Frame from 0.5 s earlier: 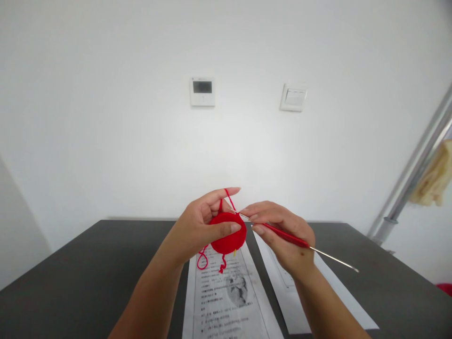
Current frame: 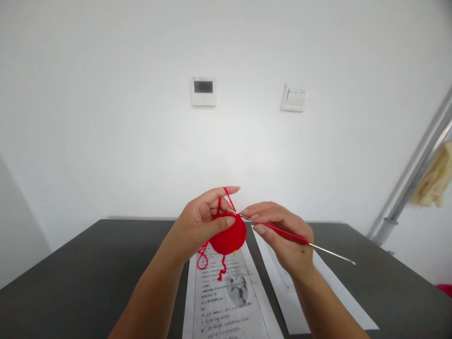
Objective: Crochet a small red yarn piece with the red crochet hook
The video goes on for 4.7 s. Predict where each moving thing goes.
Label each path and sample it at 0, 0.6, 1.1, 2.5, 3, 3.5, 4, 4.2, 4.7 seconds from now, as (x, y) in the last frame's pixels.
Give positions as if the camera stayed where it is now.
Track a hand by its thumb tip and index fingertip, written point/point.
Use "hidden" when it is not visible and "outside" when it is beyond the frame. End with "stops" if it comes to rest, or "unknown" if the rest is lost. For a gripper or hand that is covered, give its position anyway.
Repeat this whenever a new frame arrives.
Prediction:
red-handled crochet hook: (285, 234) (282, 238) (282, 240) (288, 227) (292, 220) (298, 234) (277, 238) (279, 244) (266, 239)
small red crocheted piece: (227, 234) (228, 233) (222, 233) (231, 234) (232, 245) (233, 240) (231, 227) (233, 229) (233, 222)
left hand: (241, 218)/(240, 190) (241, 215)/(234, 181) (233, 213)/(228, 177) (239, 217)/(238, 191) (246, 234)/(247, 208) (242, 227)/(244, 207) (236, 213)/(230, 188) (244, 215)/(234, 189) (238, 207)/(237, 186)
right hand: (250, 225)/(249, 224) (246, 228)/(244, 227) (251, 230)/(249, 226) (260, 221)/(259, 220) (272, 223)/(268, 227) (260, 229)/(261, 238) (247, 225)/(244, 227) (249, 230)/(242, 229) (244, 217)/(237, 217)

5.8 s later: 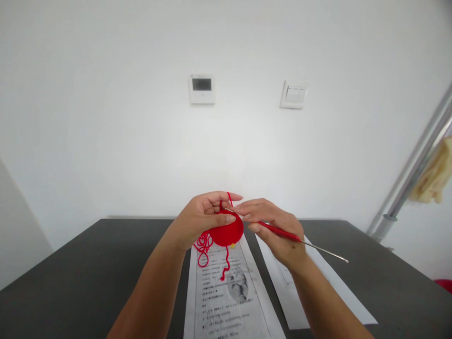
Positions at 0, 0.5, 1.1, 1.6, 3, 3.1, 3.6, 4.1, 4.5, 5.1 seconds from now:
red-handled crochet hook: (280, 232) (272, 228) (269, 239) (286, 239) (287, 230) (287, 230) (289, 219) (296, 218) (294, 217) (290, 224)
small red crocheted piece: (227, 229) (229, 225) (222, 232) (205, 232) (228, 226) (231, 229) (231, 225) (231, 230) (232, 233) (235, 238)
left hand: (240, 218)/(241, 200) (247, 216)/(239, 182) (238, 224)/(244, 196) (219, 217)/(239, 191) (245, 219)/(237, 184) (245, 218)/(236, 181) (238, 209)/(235, 185) (239, 214)/(239, 191) (239, 218)/(237, 194) (240, 219)/(237, 190)
right hand: (245, 224)/(241, 223) (244, 216)/(239, 218) (238, 223)/(234, 223) (252, 230)/(250, 227) (252, 219)/(253, 218) (250, 218)/(251, 218) (259, 211)/(258, 211) (269, 214)/(265, 215) (268, 212)/(265, 214) (267, 223)/(262, 218)

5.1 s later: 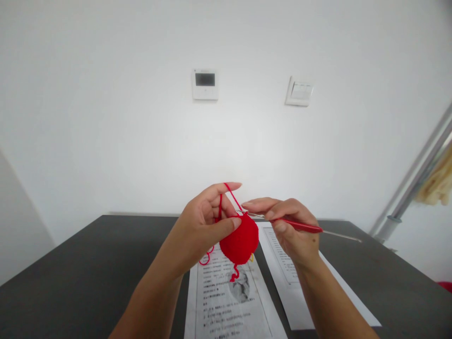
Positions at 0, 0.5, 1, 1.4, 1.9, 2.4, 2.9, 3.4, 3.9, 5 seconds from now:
red-handled crochet hook: (299, 226) (306, 223) (307, 237) (286, 237) (269, 240) (291, 223) (295, 231) (286, 237) (282, 240) (287, 242)
small red crocheted piece: (239, 238) (236, 240) (236, 229) (243, 229) (242, 221) (232, 217) (235, 234) (235, 231) (233, 238) (208, 230)
left hand: (245, 219)/(242, 189) (244, 227)/(244, 197) (239, 218)/(251, 193) (249, 213)/(239, 184) (256, 207)/(242, 184) (235, 202)/(237, 187) (245, 220)/(247, 200) (250, 222)/(251, 193) (250, 231)/(251, 189) (225, 219)/(246, 191)
right hand: (275, 224)/(269, 219) (280, 225)/(275, 224) (263, 228)/(260, 235) (252, 224)/(248, 223) (248, 215)/(244, 214) (258, 213)/(254, 216) (259, 223)/(257, 222) (253, 225)/(244, 225) (254, 229)/(244, 228) (254, 229)/(248, 229)

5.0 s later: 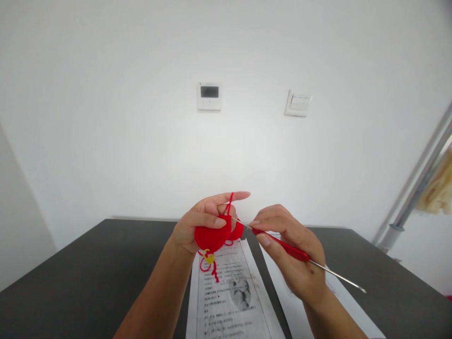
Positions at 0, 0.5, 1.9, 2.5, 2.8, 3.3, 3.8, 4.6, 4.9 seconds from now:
red-handled crochet hook: (287, 248) (299, 246) (299, 233) (311, 237) (310, 239) (303, 248) (288, 244) (283, 236) (306, 239)
small red crocheted piece: (212, 234) (210, 239) (237, 231) (239, 232) (238, 230) (240, 227) (239, 226) (235, 219) (237, 228)
left hand: (228, 224)/(248, 198) (224, 228)/(247, 204) (246, 213)/(243, 197) (246, 215)/(245, 199) (241, 215)/(244, 196) (236, 214)/(250, 202) (244, 212)/(235, 187) (241, 207)/(238, 188) (245, 216)/(242, 201)
right hand: (256, 235)/(250, 234) (276, 241)/(266, 238) (269, 224)/(270, 222) (278, 229)/(277, 231) (273, 226)/(274, 232) (261, 228)/(262, 233) (255, 228)/(255, 229) (258, 220)/(252, 221) (267, 225)/(263, 230)

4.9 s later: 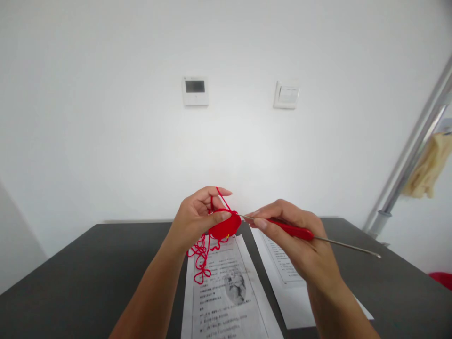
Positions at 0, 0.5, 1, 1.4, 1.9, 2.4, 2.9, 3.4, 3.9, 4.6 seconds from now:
red-handled crochet hook: (291, 230) (302, 231) (273, 244) (275, 235) (273, 239) (248, 239) (263, 237) (279, 239) (281, 243) (272, 226)
small red crocheted piece: (225, 224) (225, 229) (225, 230) (228, 226) (229, 228) (224, 220) (210, 234) (193, 237) (190, 239) (215, 235)
left hand: (232, 211)/(229, 196) (234, 218)/(232, 203) (235, 217)/(235, 201) (239, 219)/(237, 189) (243, 216)/(236, 182) (238, 211)/(235, 185) (225, 224)/(240, 198) (211, 222)/(236, 195) (208, 228)/(235, 203) (230, 228)/(236, 202)
right hand: (253, 219)/(249, 224) (261, 222)/(261, 230) (241, 230)/(233, 227) (242, 222)/(239, 224) (248, 222)/(242, 223) (235, 222)/(225, 215) (238, 227)/(227, 225) (254, 234)/(243, 231) (261, 240)/(243, 236) (258, 221)/(249, 219)

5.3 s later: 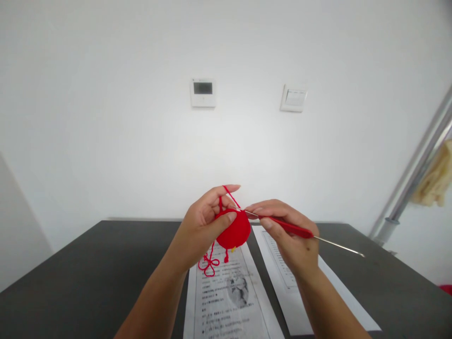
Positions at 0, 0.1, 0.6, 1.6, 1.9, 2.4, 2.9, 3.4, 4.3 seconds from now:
red-handled crochet hook: (291, 228) (291, 225) (299, 222) (306, 230) (305, 238) (279, 245) (259, 239) (281, 231) (283, 225)
small red crocheted piece: (233, 229) (233, 230) (234, 236) (235, 237) (232, 227) (235, 227) (232, 220) (227, 220) (228, 232)
left hand: (241, 211)/(241, 189) (240, 211)/(240, 190) (241, 217)/(242, 196) (241, 219)/(243, 199) (231, 217)/(244, 203) (237, 212)/(229, 183) (238, 202)/(227, 176) (235, 209)/(234, 187) (238, 220)/(239, 200)
right hand: (258, 218)/(254, 215) (260, 217)/(256, 214) (277, 217)/(266, 220) (273, 221)/(263, 230) (267, 223)/(255, 232) (254, 230)/(245, 222) (245, 222)/(238, 210) (257, 222)/(246, 222) (256, 220)/(251, 217)

